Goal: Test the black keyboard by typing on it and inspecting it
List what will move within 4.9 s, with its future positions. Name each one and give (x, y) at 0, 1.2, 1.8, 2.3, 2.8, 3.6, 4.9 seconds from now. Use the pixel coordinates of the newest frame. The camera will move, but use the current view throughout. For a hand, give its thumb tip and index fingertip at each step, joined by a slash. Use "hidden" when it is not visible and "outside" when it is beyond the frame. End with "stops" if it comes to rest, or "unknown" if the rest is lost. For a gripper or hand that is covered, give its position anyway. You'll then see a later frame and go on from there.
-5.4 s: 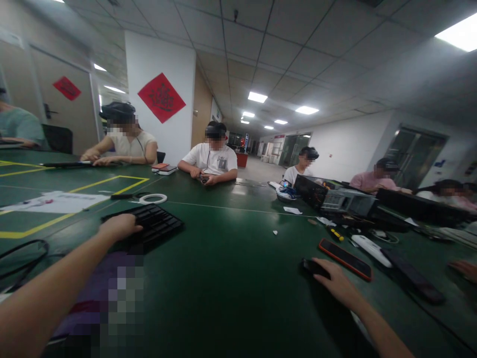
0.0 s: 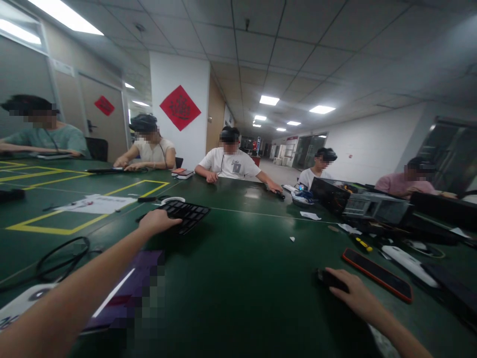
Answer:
black keyboard: hidden (267, 282) (271, 294) (272, 292) (272, 292) (273, 290) (267, 283)
right hand: (333, 287)/(327, 268) (273, 297)/(267, 273) (276, 296)/(268, 283) unknown

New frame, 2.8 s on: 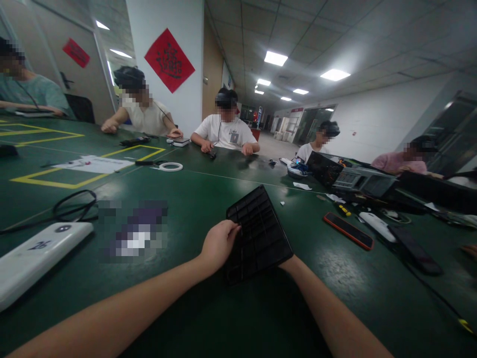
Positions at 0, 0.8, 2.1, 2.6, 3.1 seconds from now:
black keyboard: (256, 235) (257, 234) (253, 229) (187, 184) (190, 183)
left hand: (240, 228)/(239, 235) (238, 229)/(238, 231) (241, 235)/(237, 217) (192, 188)/(178, 187) (197, 186)/(183, 186)

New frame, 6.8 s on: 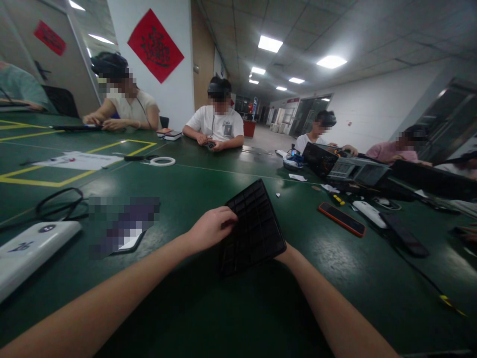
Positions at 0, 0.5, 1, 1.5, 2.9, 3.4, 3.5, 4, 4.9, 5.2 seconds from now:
black keyboard: (250, 229) (250, 229) (241, 213) (167, 181) (255, 229) stops
left hand: (231, 227)/(239, 226) (237, 226)/(237, 218) (234, 215)/(232, 203) (173, 182)/(160, 180) (247, 235)/(242, 217) (213, 207)/(214, 207) (222, 204)/(221, 214) (233, 220)/(234, 227) (237, 222)/(233, 228) (234, 225)/(238, 226)

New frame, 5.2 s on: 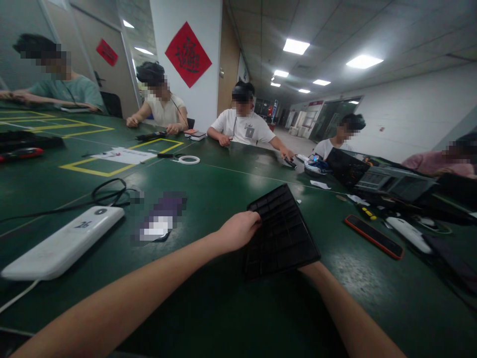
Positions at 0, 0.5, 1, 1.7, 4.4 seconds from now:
black keyboard: (279, 233) (279, 232) (270, 219) (191, 177) (278, 232)
left hand: (258, 226)/(262, 228) (259, 227)/(257, 219) (259, 218)/(249, 208) (194, 181)/(180, 178) (259, 219)/(257, 223)
right hand: (281, 238)/(275, 227) (278, 232)/(269, 222) (281, 235)/(274, 216) (333, 239)/(338, 224) unknown

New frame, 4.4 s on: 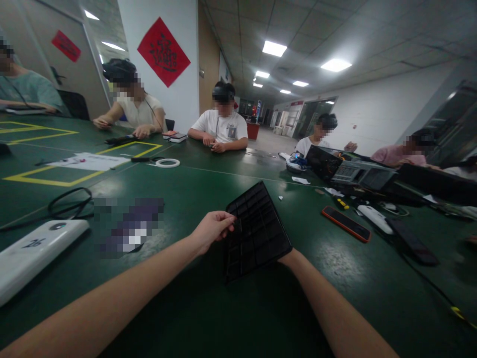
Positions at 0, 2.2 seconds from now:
left hand: (237, 219)/(235, 224) (244, 226)/(235, 214)

